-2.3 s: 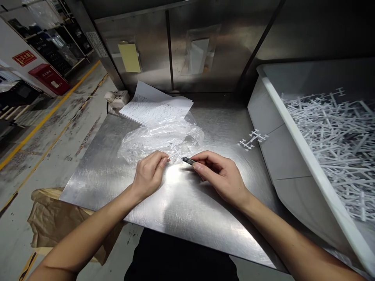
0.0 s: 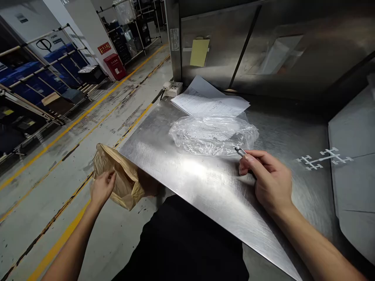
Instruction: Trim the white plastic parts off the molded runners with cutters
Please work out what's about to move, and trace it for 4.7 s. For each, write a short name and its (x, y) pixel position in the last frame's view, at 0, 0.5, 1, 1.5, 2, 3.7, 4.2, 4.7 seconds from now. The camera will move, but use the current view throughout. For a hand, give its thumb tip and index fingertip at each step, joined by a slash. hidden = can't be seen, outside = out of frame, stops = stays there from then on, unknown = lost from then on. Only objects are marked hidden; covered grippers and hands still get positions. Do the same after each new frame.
small metal clippers: (241, 152) (196, 150) (139, 176) (142, 170) (213, 180) hidden (306, 126) hidden
small white plastic scraps: hidden hidden hidden (161, 224) (169, 230) hidden hidden hidden
left hand: (115, 174)/(114, 173) (166, 183)/(170, 186) unknown
right hand: (242, 154)/(240, 155) (197, 151)/(198, 150) (142, 176)/(144, 175) (142, 169)/(146, 172) (218, 183)/(208, 183) unknown

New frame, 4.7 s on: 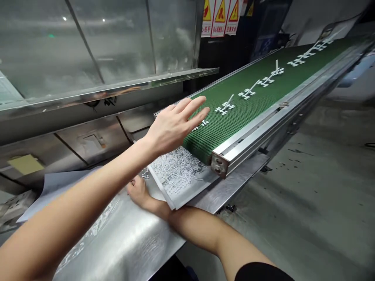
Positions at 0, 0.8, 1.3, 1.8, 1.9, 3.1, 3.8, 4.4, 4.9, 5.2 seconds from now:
small metal clippers: hidden hidden (119, 188) (115, 204) (113, 208) (108, 216) (107, 219) (110, 213) (108, 222) (106, 223)
white plastic runner: (200, 125) (116, 183) (117, 215) (116, 221) (116, 221) (119, 225) (118, 230) (121, 226) (120, 229) (120, 230)
left hand: (190, 123)/(204, 114) (107, 195)/(114, 193) (100, 230)/(105, 226) (104, 230)/(106, 230) (104, 231)/(106, 230) (103, 233)/(106, 235) (106, 232)/(108, 234) (106, 232)/(106, 241) stops

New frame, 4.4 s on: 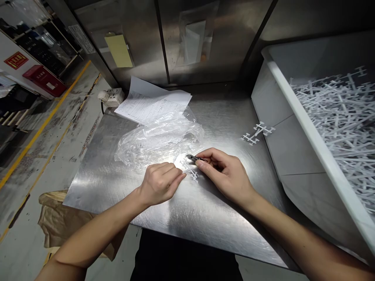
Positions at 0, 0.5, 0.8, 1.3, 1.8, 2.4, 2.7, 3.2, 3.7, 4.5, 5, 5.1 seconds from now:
small metal clippers: (193, 158) (189, 167) (189, 168) (190, 169) (189, 169) (192, 162) (200, 154) (195, 161) (194, 160) (193, 161) (192, 166) (192, 166)
white plastic runner: (192, 172) (190, 174) (190, 174) (190, 174) (190, 174) (193, 171) (188, 161) (183, 159) stops
left hand: (183, 173)/(180, 179) (183, 172)/(180, 178) (183, 172)/(180, 178) (182, 172)/(180, 178) (184, 173)/(179, 179) (185, 174)/(181, 180) (177, 167)/(181, 170) (173, 164)/(177, 167) (172, 163)/(174, 171) (172, 165)/(176, 169) stops
right hand: (196, 160)/(195, 162) (193, 169)/(191, 167) (194, 171)/(191, 168) (194, 171)/(191, 168) (193, 172)/(190, 169) (194, 160)/(195, 164) (202, 155)/(202, 154) (198, 164)/(197, 162) (199, 164)/(193, 158) (197, 162)/(193, 161) (196, 168)/(191, 164) (196, 168)/(192, 164)

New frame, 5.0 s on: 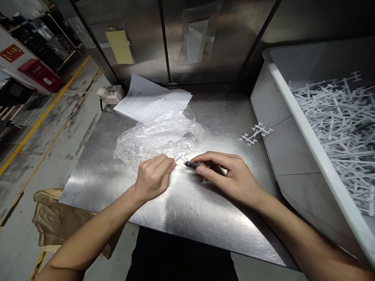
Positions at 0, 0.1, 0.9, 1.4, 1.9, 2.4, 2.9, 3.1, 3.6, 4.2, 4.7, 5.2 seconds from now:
small metal clippers: (192, 165) (192, 164) (191, 164) (194, 160) (195, 156) (194, 162) (193, 162) (193, 163) (192, 161) (194, 160) (191, 166) (191, 162)
white plastic runner: (182, 159) (182, 159) (182, 161) (183, 161) (186, 162) (190, 169) (192, 173) (192, 173) (192, 172) (193, 171) (192, 173) (192, 169)
left hand: (172, 163)/(175, 167) (172, 163)/(175, 167) (173, 164)/(174, 169) (175, 162)/(176, 168) (176, 167)/(178, 171) (178, 171)/(179, 180) (180, 174)/(180, 181) (181, 174)/(180, 182) (182, 174)/(180, 182) (180, 174)/(182, 178) (181, 174)/(182, 179) (185, 173)/(181, 177)
right hand: (195, 167)/(190, 163) (196, 167)/(191, 163) (192, 165)/(190, 167) (196, 161)/(192, 160) (198, 158)/(194, 157) (198, 164)/(192, 159) (197, 165)/(192, 160) (197, 166)/(192, 162) (197, 164)/(191, 160) (197, 163)/(193, 160) (194, 168)/(190, 164) (194, 163)/(190, 162)

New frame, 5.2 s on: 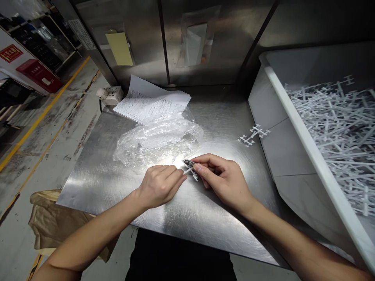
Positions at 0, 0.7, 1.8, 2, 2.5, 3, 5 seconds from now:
small metal clippers: (190, 163) (194, 161) (191, 164) (192, 162) (191, 165) (190, 165) (196, 145)
white plastic runner: (191, 170) (185, 162) (182, 161) (182, 161) (181, 160) (180, 160) hidden
left hand: (184, 174)/(181, 178) (174, 167)/(178, 167) stops
right hand: (193, 164)/(189, 163) (198, 161)/(193, 159) (195, 162)/(191, 163) (195, 161)/(192, 162) (195, 167)/(190, 163) (193, 166)/(189, 165) (197, 148)/(195, 143)

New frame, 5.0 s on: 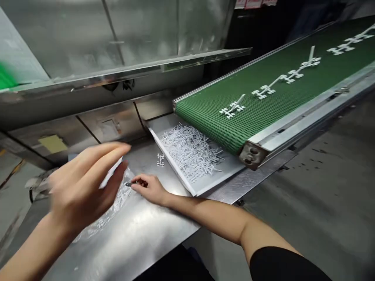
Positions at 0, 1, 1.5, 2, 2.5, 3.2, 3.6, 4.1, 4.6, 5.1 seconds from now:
small metal clippers: (129, 184) (129, 179) (131, 183) (129, 195) (128, 200) (125, 202) (127, 200) (127, 199) (126, 204) (126, 204)
white plastic runner: (232, 109) (190, 99) (114, 204) (124, 205) (126, 209) (127, 211) stops
left hand: (123, 166)/(130, 152) (171, 119)/(174, 112) (104, 214)/(110, 214) (117, 216)/(121, 214) (119, 216)/(122, 218) (121, 216)/(124, 219) stops
right hand: (130, 186)/(129, 183) (130, 181)/(129, 180) (132, 185)/(133, 183) (132, 196)/(131, 195) (131, 201)/(128, 199) (129, 203)/(126, 202) (129, 201)/(128, 202) (129, 199)/(129, 200) (128, 204)/(127, 204) (127, 204)/(127, 205)

